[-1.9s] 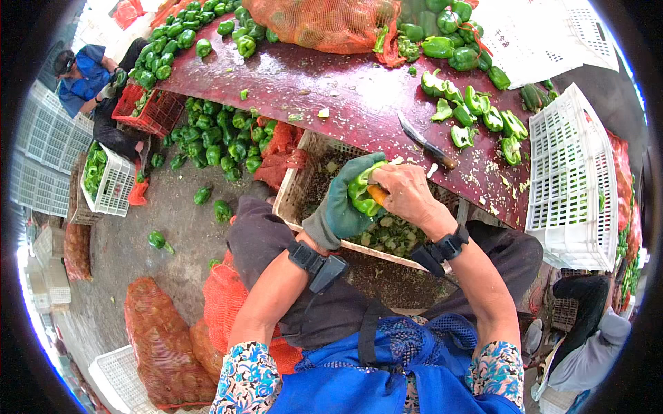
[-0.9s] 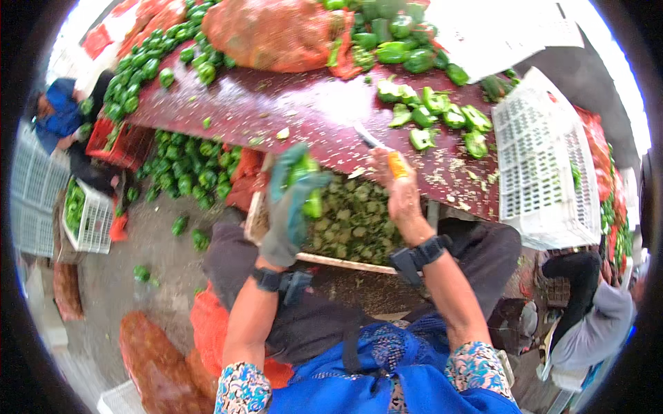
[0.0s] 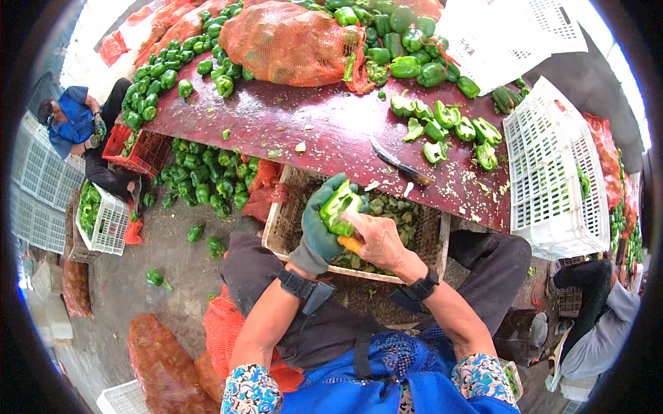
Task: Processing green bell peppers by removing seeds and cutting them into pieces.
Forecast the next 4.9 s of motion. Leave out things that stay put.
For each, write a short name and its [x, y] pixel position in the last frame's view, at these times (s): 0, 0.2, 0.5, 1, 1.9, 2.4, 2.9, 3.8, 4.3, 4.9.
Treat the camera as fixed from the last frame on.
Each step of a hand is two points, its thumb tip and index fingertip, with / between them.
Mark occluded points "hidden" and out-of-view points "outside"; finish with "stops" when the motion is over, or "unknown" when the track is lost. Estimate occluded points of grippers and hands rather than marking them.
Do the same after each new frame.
long green bell pepper half: [340, 208] [336, 213] [373, 200] [390, 196] [388, 207] [391, 200] [395, 194] [395, 192] [391, 193] [425, 178]
left hand: [329, 189]/[345, 178] [327, 189]/[348, 185] [327, 190]/[341, 190] [384, 218]/[378, 181] [377, 224]/[380, 193] [360, 207]/[359, 179] [354, 207]/[343, 197] [359, 209]/[365, 195] [380, 222]/[387, 193] [350, 201]/[344, 188]
right hand: [343, 239]/[341, 217] [348, 235]/[344, 218] [407, 198]/[382, 204] [404, 200]/[389, 191] [410, 218]/[394, 212] [416, 205]/[397, 195] [420, 193]/[397, 192] [424, 188]/[412, 198] [412, 192]/[399, 192] [438, 184]/[433, 177]

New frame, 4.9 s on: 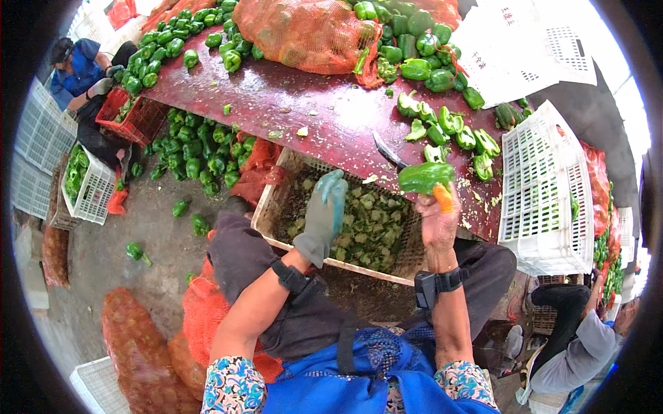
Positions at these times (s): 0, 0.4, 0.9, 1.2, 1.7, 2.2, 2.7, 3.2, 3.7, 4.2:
long green bell pepper half: [426, 178] [359, 202] [370, 204] [373, 209] [388, 194] [421, 192] [580, 207] hidden hidden hidden
small green bell pepper half: [435, 154] [435, 154] [435, 154] [435, 154] [435, 154] [435, 154] [435, 154] [435, 154] [433, 161] [355, 208]
left hand: [348, 191]/[342, 178] [326, 178]/[360, 178] [352, 187]/[366, 185] [363, 193]/[366, 189] [371, 210]/[375, 186] [352, 193]/[348, 180] [353, 200]/[354, 192] [360, 216]/[359, 210] [364, 208]/[360, 189] [351, 187]/[368, 181]
right hand: [438, 185]/[434, 178] [351, 225]/[357, 213] [397, 196]/[375, 194] [389, 200]/[375, 197] [410, 192]/[400, 183] [416, 213]/[428, 195] [583, 204]/[590, 205] [447, 167]/[452, 163] [434, 165]/[437, 162] [365, 201]/[362, 188]

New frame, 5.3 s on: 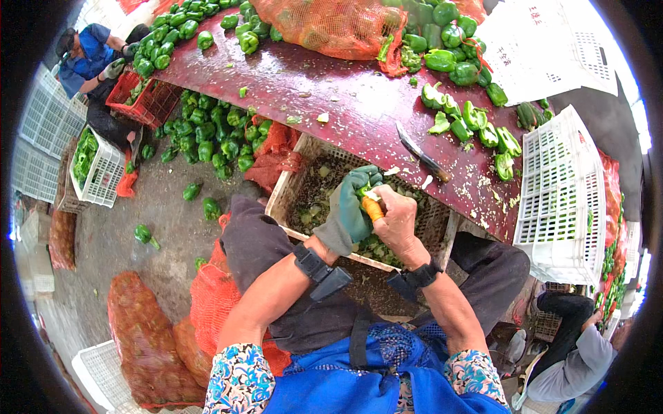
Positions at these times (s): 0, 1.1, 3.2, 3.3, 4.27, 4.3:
small green bell pepper half: [367, 195] [338, 174] [368, 184] [372, 185] [404, 192] [406, 192]
left hand: [363, 180]/[373, 168] [331, 151]/[349, 144] [361, 166]/[365, 158] [359, 164]/[369, 159] [371, 181]/[376, 168] [370, 180]/[375, 167]
right hand: [369, 200]/[372, 194] [417, 170]/[404, 165] [370, 186]/[366, 180] [385, 179]/[383, 182] [422, 188]/[404, 181] [424, 188]/[405, 180]

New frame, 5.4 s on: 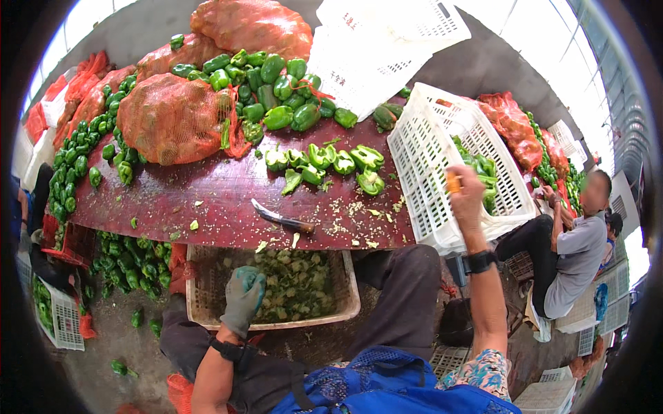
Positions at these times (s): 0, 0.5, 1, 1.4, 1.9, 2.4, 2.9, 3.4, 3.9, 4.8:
wide green bell pepper half: [370, 182] [369, 179] [338, 192] [258, 286] [248, 282] [246, 278] [240, 271] [243, 272] [240, 277] [246, 281]
small pale pepper scrap: hidden hidden hidden hidden hidden hidden [305, 205] [330, 188] stops
left hand: [262, 279]/[255, 272] [272, 285]/[267, 278] [271, 271]/[274, 263] [241, 266]/[259, 257] [241, 267]/[244, 252] [235, 263]/[240, 251] [226, 258]/[238, 241] [229, 258]/[237, 238] [227, 260]/[242, 242] [233, 260]/[240, 247]
right hand: [452, 176]/[452, 171] [361, 186]/[379, 171] [333, 206]/[340, 185] [266, 302]/[251, 271] [251, 279]/[243, 267] [254, 266]/[249, 256] [309, 211]/[305, 203] [255, 267]/[253, 263] [248, 279]/[244, 267] [246, 283]/[246, 278]

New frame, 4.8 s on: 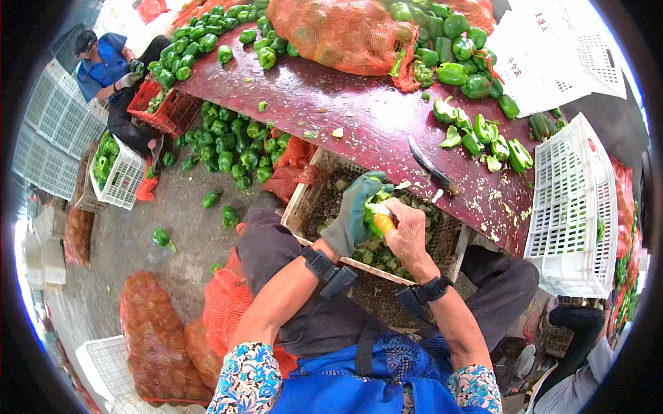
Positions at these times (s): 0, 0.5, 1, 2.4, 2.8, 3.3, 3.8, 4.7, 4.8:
wide green bell pepper half: [377, 212] [379, 208] [373, 194] [373, 197] [377, 203] [371, 197] [371, 202] [402, 201] [407, 197]
left hand: [373, 185]/[384, 175] [369, 183]/[382, 178] [382, 178]/[383, 160] [353, 165]/[386, 166] [384, 188]/[392, 170] [359, 173]/[378, 166] [351, 173]/[365, 180] [371, 181]/[374, 179] [360, 176]/[365, 174]
right hand: [378, 214]/[381, 209] [395, 200]/[398, 194] [430, 193]/[412, 187] [391, 207]/[395, 203] [383, 202]/[388, 203] [412, 202]/[412, 205] [364, 218]/[382, 191] [428, 195]/[412, 180] [428, 195]/[421, 178]

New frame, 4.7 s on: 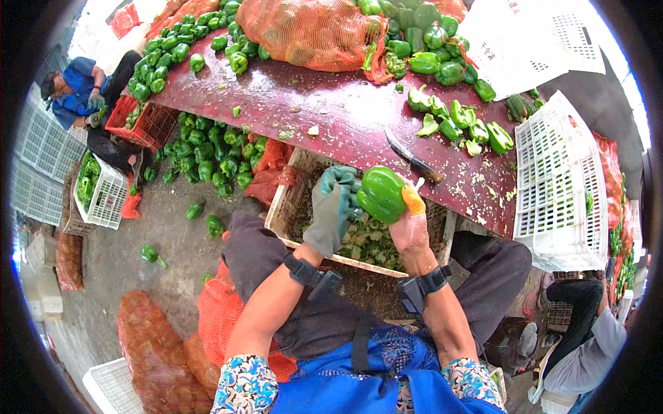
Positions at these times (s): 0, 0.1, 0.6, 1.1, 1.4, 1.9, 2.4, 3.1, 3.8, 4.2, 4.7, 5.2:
wide green bell pepper half: [382, 194] [387, 188] [372, 207] [444, 200] [581, 195] hidden hidden hidden hidden hidden hidden hidden
dark green bell pepper half: [450, 129] [450, 129] [450, 129] [450, 129] [450, 129] [450, 129] [447, 130] [378, 182] [369, 199] [363, 200] [355, 202] [347, 204]
left hand: [349, 177]/[352, 174] [337, 172]/[343, 170] [355, 176]/[364, 167] [367, 191]/[368, 183] [368, 198]/[370, 189] [375, 207]/[374, 196] [380, 212]/[383, 191] [384, 207]/[380, 170] [376, 200]/[368, 168] [364, 208]/[367, 188] [339, 194]/[348, 186] [358, 196]/[357, 175]
right hand: [408, 184]/[391, 171] [408, 184]/[399, 169] [392, 201]/[381, 185] [472, 191]/[454, 176] [599, 198]/[593, 181] [501, 164]/[502, 158] [443, 144]/[452, 136] [390, 204]/[390, 190] [362, 198]/[375, 177] [352, 209]/[356, 194] [347, 205]/[347, 192] [356, 204]/[349, 187]

